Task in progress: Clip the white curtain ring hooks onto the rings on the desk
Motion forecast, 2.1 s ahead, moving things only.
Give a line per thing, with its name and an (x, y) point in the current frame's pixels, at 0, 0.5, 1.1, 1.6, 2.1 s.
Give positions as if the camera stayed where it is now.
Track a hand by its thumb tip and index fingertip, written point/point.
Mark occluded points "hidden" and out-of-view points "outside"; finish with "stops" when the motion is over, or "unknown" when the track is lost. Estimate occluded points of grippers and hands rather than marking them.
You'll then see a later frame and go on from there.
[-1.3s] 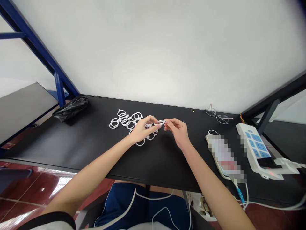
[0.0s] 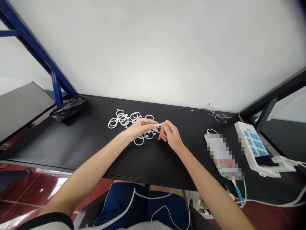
white curtain ring with hook: (157, 125) (149, 118) hidden hidden hidden
pile of white curtain rings: (132, 125) (132, 125) (142, 127) (138, 124) (142, 125)
left hand: (157, 127)/(158, 124) (154, 123)/(152, 114) (139, 118)/(138, 113) (132, 124)/(130, 107) (143, 134)/(147, 114)
right hand: (163, 123)/(166, 133) (169, 118)/(169, 129) (168, 120)/(168, 126) (139, 140)/(146, 115) (144, 135)/(144, 119)

